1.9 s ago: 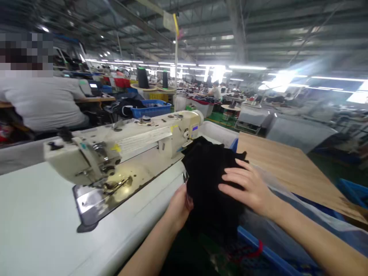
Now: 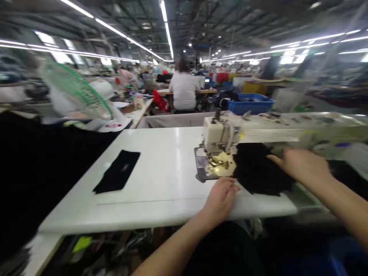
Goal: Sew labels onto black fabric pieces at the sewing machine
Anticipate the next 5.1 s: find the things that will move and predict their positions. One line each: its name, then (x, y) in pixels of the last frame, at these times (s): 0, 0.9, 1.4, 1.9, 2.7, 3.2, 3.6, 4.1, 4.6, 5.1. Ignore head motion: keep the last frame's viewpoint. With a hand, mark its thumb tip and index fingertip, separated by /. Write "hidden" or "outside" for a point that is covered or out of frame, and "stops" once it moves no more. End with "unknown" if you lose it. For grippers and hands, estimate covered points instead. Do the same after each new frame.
thread snips: hidden (201, 184) (285, 168) (292, 175) (314, 198) (252, 213) (252, 213) (252, 209) (236, 220) (232, 218)
black fabric piece with label: hidden hidden hidden hidden (266, 174) (217, 195) (215, 191) (211, 189) (205, 190) (205, 186)
left hand: (235, 185)/(241, 192) (206, 178)/(207, 165) (150, 177)/(147, 167) unknown

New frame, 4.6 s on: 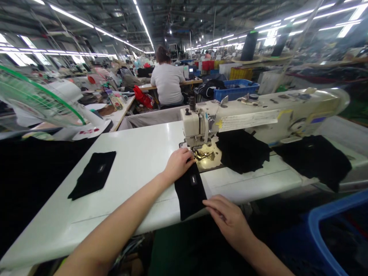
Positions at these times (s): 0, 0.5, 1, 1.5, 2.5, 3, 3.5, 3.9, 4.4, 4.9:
thread snips: (222, 217) (217, 215) (217, 212) (215, 210) (217, 217) (213, 206) (209, 185) (247, 147) (262, 148) hidden
black fabric piece with label: (190, 189) (191, 184) (191, 183) (191, 183) (191, 174) (190, 169) (187, 157) (184, 149) (179, 141) (179, 141)
left hand: (194, 160)/(193, 161) (193, 160)/(196, 159) (193, 159)/(196, 158) (192, 159)/(195, 157) (200, 209)/(209, 201) (200, 206)/(207, 197) (199, 187)/(202, 182) (195, 174)/(200, 170) (192, 162)/(196, 160) (191, 160)/(195, 157)
right hand: (212, 210)/(202, 204) (211, 204)/(202, 201) (210, 201)/(204, 199) (211, 201)/(205, 199) (216, 207)/(205, 199) (214, 202)/(204, 195) (208, 181)/(202, 178) (240, 145)/(242, 143) (252, 138)/(250, 136) (265, 135)/(261, 133)

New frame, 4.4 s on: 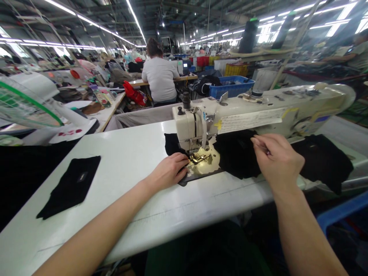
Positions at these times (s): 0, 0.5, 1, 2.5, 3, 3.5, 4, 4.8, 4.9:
thread snips: (267, 152) hidden hidden (214, 233) (213, 228) (212, 227) (210, 223) (209, 206) (208, 201)
black fabric piece with label: (173, 145) (172, 144) (161, 146) (142, 159) stops
black fabric piece with label: (240, 140) (248, 137) (263, 198) (187, 199) (187, 194) (187, 194) (188, 192) (185, 169) (184, 166)
left hand: (188, 168)/(192, 165) (187, 165)/(192, 161) (176, 166)/(176, 162) (189, 165)/(190, 169) (189, 162)/(190, 166) (189, 162)/(192, 164) (187, 166)/(193, 164) (196, 205)/(201, 198) (195, 200)/(200, 194)
right hand: (256, 140)/(253, 138) (271, 138)/(266, 135) (257, 150)/(253, 151) (212, 220)/(199, 215) (214, 215)/(203, 214) (213, 215)/(203, 213) (216, 220)/(203, 212) (211, 205)/(200, 195) (209, 200)/(199, 191)

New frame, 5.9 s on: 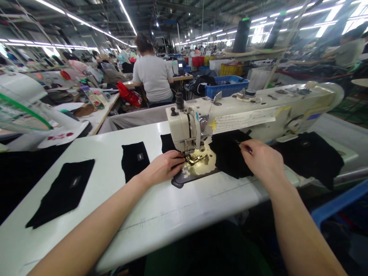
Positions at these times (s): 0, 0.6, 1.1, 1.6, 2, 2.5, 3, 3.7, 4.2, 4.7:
thread snips: (247, 148) (281, 203) outside (214, 217) (214, 221) (214, 226) (212, 223) (212, 231) (207, 212) (201, 194)
black fabric piece with label: (168, 143) (166, 145) (136, 168) stops
black fabric piece with label: hidden (227, 184) (179, 228) (181, 207) (183, 202) (183, 198) (182, 198) (182, 182) (181, 175) (178, 165)
left hand: (184, 166)/(188, 164) (181, 166)/(185, 161) (176, 174)/(191, 190) (184, 167)/(183, 168) (186, 164)/(185, 165) (186, 163)/(187, 165) (186, 162)/(187, 164) (195, 222)/(200, 216) (194, 214)/(200, 204) (191, 197)/(197, 191)
right hand: (244, 146)/(241, 146) (254, 174)/(248, 160) (220, 231)/(201, 226) (198, 217)/(197, 207) (202, 216)/(197, 211) (210, 214)/(197, 212) (211, 215)/(198, 214) (212, 222)/(199, 211) (208, 209)/(197, 202) (203, 193)/(194, 188)

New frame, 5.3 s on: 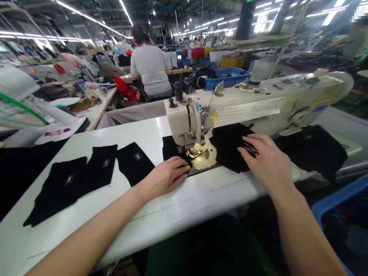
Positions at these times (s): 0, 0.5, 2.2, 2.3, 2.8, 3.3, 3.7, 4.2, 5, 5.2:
thread snips: (250, 148) (279, 144) (242, 227) (229, 247) (220, 194) (236, 200) (246, 197) (226, 204) (213, 223) (213, 219)
black fabric piece with label: (174, 149) (170, 142) (137, 147) stops
black fabric piece with label: hidden (242, 137) (215, 203) (201, 203) (186, 209) (187, 186) (193, 223) (186, 200) (184, 195) (184, 189)
left hand: (187, 175)/(194, 170) (184, 164)/(189, 162) (182, 183)/(208, 201) (187, 184)/(198, 187) (185, 194)/(183, 184) (166, 162)/(169, 159) (174, 226)/(186, 198) (181, 166)/(180, 167) (184, 161)/(186, 162) (184, 158)/(186, 159)
right hand: (243, 147)/(241, 141) (269, 135)/(262, 133) (226, 215)/(216, 200) (219, 221)/(205, 211) (200, 198)/(201, 200) (213, 196)/(211, 198) (219, 195)/(214, 185) (209, 207)/(207, 203) (210, 213)/(198, 208) (210, 211)/(199, 208)

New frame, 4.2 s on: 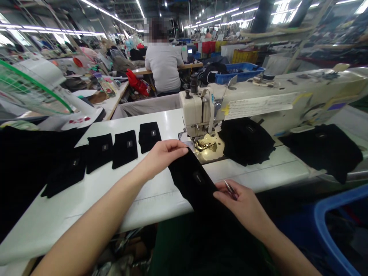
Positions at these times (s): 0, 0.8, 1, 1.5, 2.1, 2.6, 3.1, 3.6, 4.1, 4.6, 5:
thread snips: (231, 189) (218, 205) (218, 202) (216, 202) (214, 202) (214, 206) (212, 195) (204, 172) (211, 173) (262, 140) (260, 145)
black fabric piece with label: (194, 182) (191, 180) (192, 176) (192, 175) (192, 175) (191, 161) (189, 159) (186, 146) (181, 133) (177, 129) (176, 129)
left hand: (191, 152)/(189, 154) (192, 151)/(194, 152) (192, 148)/(194, 149) (193, 148)/(194, 149) (193, 148)/(196, 148) (197, 177)/(203, 174) (200, 195)/(209, 189) (197, 173)/(204, 170) (193, 156)/(198, 154) (191, 149)/(196, 149) (180, 147)/(187, 140)
right hand: (214, 190)/(212, 188) (215, 196)/(204, 192) (215, 195)/(205, 192) (215, 195)/(207, 193) (214, 194)/(207, 193) (218, 201)/(206, 191) (216, 193)/(204, 184) (207, 171)/(200, 166) (215, 172)/(205, 164) (256, 138)/(253, 134) (254, 145)/(254, 141)

